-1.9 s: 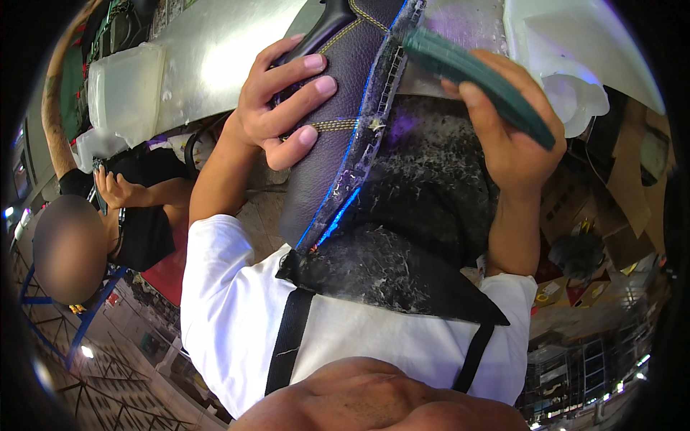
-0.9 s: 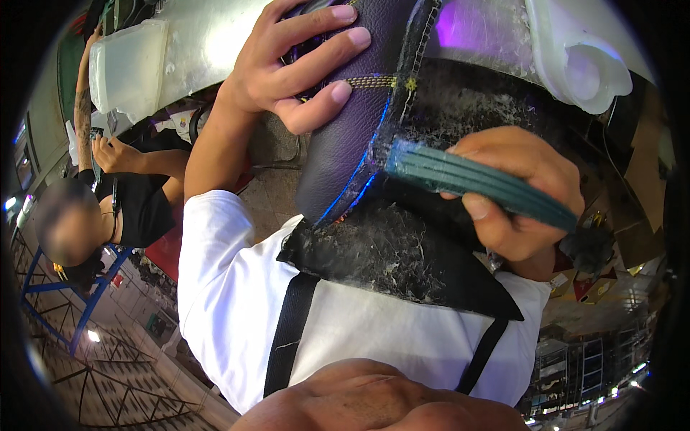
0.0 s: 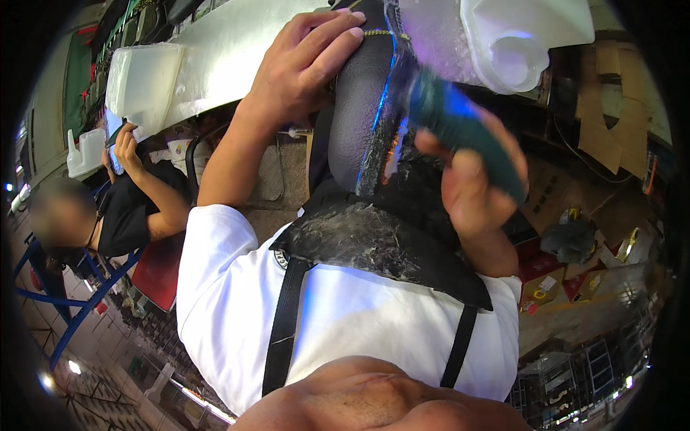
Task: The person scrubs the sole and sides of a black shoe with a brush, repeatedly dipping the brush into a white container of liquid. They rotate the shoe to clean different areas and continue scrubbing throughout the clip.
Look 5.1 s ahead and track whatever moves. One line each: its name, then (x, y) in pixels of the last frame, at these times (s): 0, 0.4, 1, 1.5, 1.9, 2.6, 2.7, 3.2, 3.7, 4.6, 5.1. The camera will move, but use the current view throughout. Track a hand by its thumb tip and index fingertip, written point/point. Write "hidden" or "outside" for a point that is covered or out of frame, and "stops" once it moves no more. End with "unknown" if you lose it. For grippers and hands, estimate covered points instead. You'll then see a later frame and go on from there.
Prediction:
dark green brush: (461, 127) (515, 108) (517, 185) (583, 181) (553, 112) hidden hidden (556, 56) (510, 72) (450, 57) (456, 52)
black leather shoe with yellow stitching: (369, 92) (371, 84) (386, 74) (404, 49) (410, 18) (409, 12) (404, 13) (388, 21) (379, 25) (370, 20) (373, 21)
left hand: (339, 67)/(363, 35) (332, 69)/(365, 17) (349, 57)/(386, 10) (351, 66)/outside (358, 72)/outside (354, 66)/outside (351, 64)/outside (352, 46)/outside (351, 42)/outside (372, 54)/outside (381, 60)/outside
right hand: (457, 162)/(458, 119) (521, 144)/(513, 105) (495, 196)/(520, 147) (575, 195)/(587, 151) (550, 126)/(550, 89) unknown

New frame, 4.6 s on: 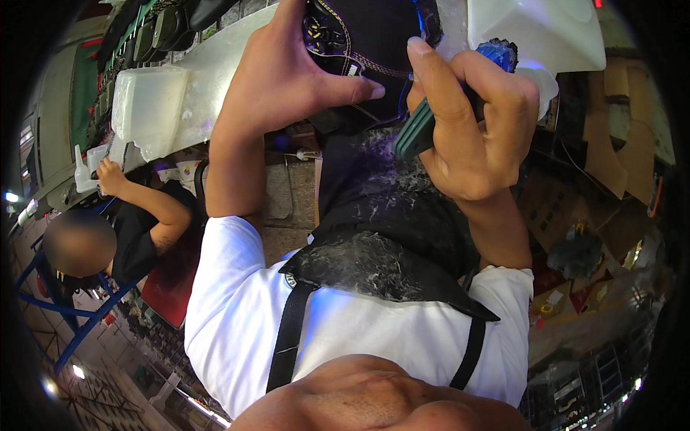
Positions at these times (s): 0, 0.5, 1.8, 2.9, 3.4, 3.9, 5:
dark green brush: (453, 99) (459, 96) hidden (552, 110) (547, 140) (484, 179) (534, 142)
black leather shoe with yellow stitching: (372, 56) (375, 58) (376, 54) (296, 47) (343, 82) (376, 124) (379, 127)
left hand: (374, 93)/outside (383, 101)/outside (348, 77)/outside (331, 137)/(298, 65) (320, 70)/outside (344, 91)/(353, 12) (354, 98)/(358, 7)
right hand: (426, 74)/(414, 45) (429, 66)/(420, 31) (570, 52)/outside (542, 108)/(547, 95) (558, 137)/(547, 130) (495, 216)/(498, 155) (526, 151)/(543, 114)

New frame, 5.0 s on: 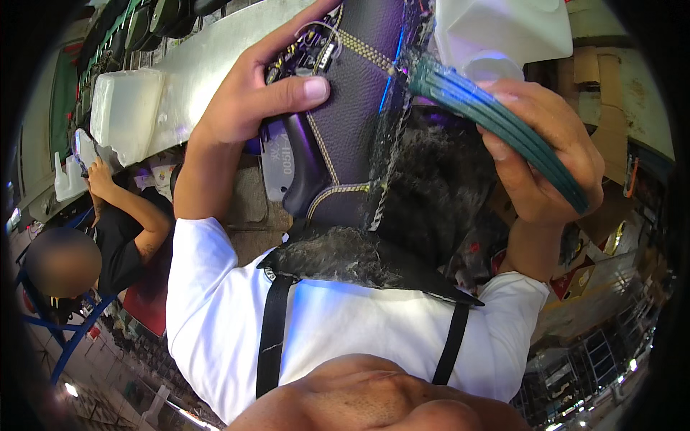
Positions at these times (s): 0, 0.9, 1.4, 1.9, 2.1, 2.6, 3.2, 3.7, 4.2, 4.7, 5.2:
dark green brush: (498, 121) (489, 129) (482, 172) (479, 133) (510, 166) (521, 139) (577, 140) (609, 142) (601, 118) (566, 124) (535, 133)
black leather shoe with yellow stitching: (350, 116) (335, 112) (329, 111) (337, 100) (333, 96) (335, 92) (349, 74) (343, 56) (329, 93) (335, 114) (335, 128)
left hand: (326, 87)/(333, 6) (324, 66)/outside (314, 39)/outside (313, 11)/outside (303, 11)/outside outside (304, 0)/outside (308, 28)/(360, 34) (326, 112)/(377, 126) (355, 132)/(405, 152) (360, 137)/(414, 165)
right hand: (491, 130)/(505, 94) (485, 140)/(490, 105) (478, 194)/(483, 156) (485, 165)/(497, 110) (519, 194)/(513, 140) (534, 166)/(515, 116) (586, 168)/(572, 119) (600, 169)/(586, 125) (596, 139)/(586, 110) (566, 141)/(557, 121) (529, 130)/(522, 128)

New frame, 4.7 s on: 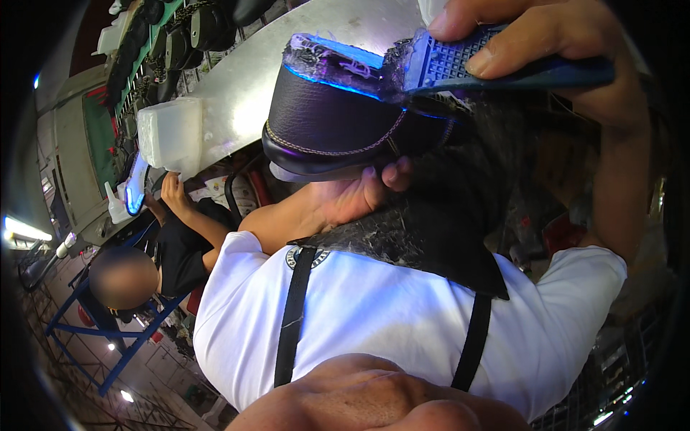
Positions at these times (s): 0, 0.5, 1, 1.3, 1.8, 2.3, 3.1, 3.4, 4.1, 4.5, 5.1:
dark green brush: (496, 62) (496, 84) (532, 79) (502, 80) (537, 101) (581, 63) hidden hidden hidden hidden (525, 26)
black leather shoe with yellow stitching: (350, 110) (352, 121) (356, 119) (354, 120) (354, 120) (321, 116) outside outside outside outside hidden
black leather shoe with yellow stitching: hidden hidden hidden hidden hidden hidden hidden hidden (180, 34) outside (206, 49)
left hand: (364, 122)/(409, 131) (367, 125)/(417, 140) (380, 129)/(423, 144) (371, 117)/(421, 134) (376, 125)/(419, 142) (310, 104)/(396, 90) outside outside outside outside (246, 58)/(207, 41)
right hand: (508, 79)/(480, 63) (492, 82)/(479, 83) (560, 93)/(541, 81) (513, 92)/(489, 89) (544, 102)/(519, 99) (602, 78)/(576, 59) unknown

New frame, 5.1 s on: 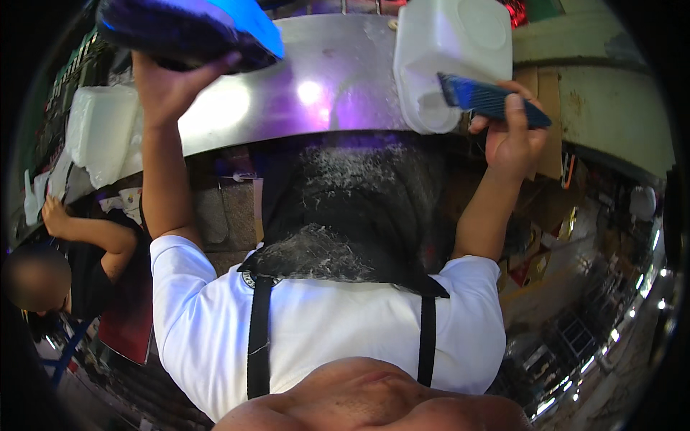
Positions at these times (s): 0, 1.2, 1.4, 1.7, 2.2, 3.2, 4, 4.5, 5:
dark green brush: (492, 100) (396, 165) (350, 102) (350, 179) (355, 180) (377, 85) (382, 91) (371, 129) (373, 151)
black leather shoe with yellow stitching: (192, 30) (274, 149) (277, 151) (281, 154) (281, 154) (276, 153) (276, 152) (277, 153) (280, 158)
left hand: (230, 56)/(199, 21) (236, 157)/(254, 108) (264, 180)/(264, 153) (285, 163)/(268, 169) (280, 171)/(268, 178) (287, 175)/(265, 187) (286, 176)/(266, 191) (286, 174)/(270, 190) (277, 176)/(280, 187)
right hand: (511, 97)/(500, 81) (415, 156)/(401, 153) (381, 111)/(357, 105) (360, 195)/(350, 166) (350, 184)/(355, 155) (360, 88)/(370, 80) (372, 96)/(373, 83) (364, 139)/(362, 122) (368, 161)/(365, 143)

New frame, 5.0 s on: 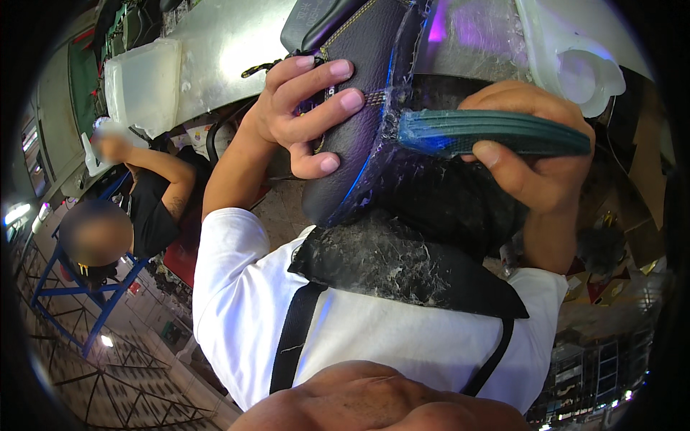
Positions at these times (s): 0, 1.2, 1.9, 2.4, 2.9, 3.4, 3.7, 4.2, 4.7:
dark green brush: (491, 131) (544, 124) (604, 176) (589, 321) (638, 335) (659, 230) (638, 138) (587, 94) (544, 71)
black leather shoe with yellow stitching: (358, 102) (394, 110) (415, 91) (440, 92) (458, 41) outside outside (370, 1) (343, 19)
left hand: (342, 135)/(334, 165) (381, 62)/(372, 25) (396, 64)/(400, 10) (413, 60)/outside (415, 80)/outside unknown
right hand: (480, 144)/(479, 114) (548, 159)/(542, 108) (600, 193)/(602, 141) (560, 352)/(606, 283) unknown

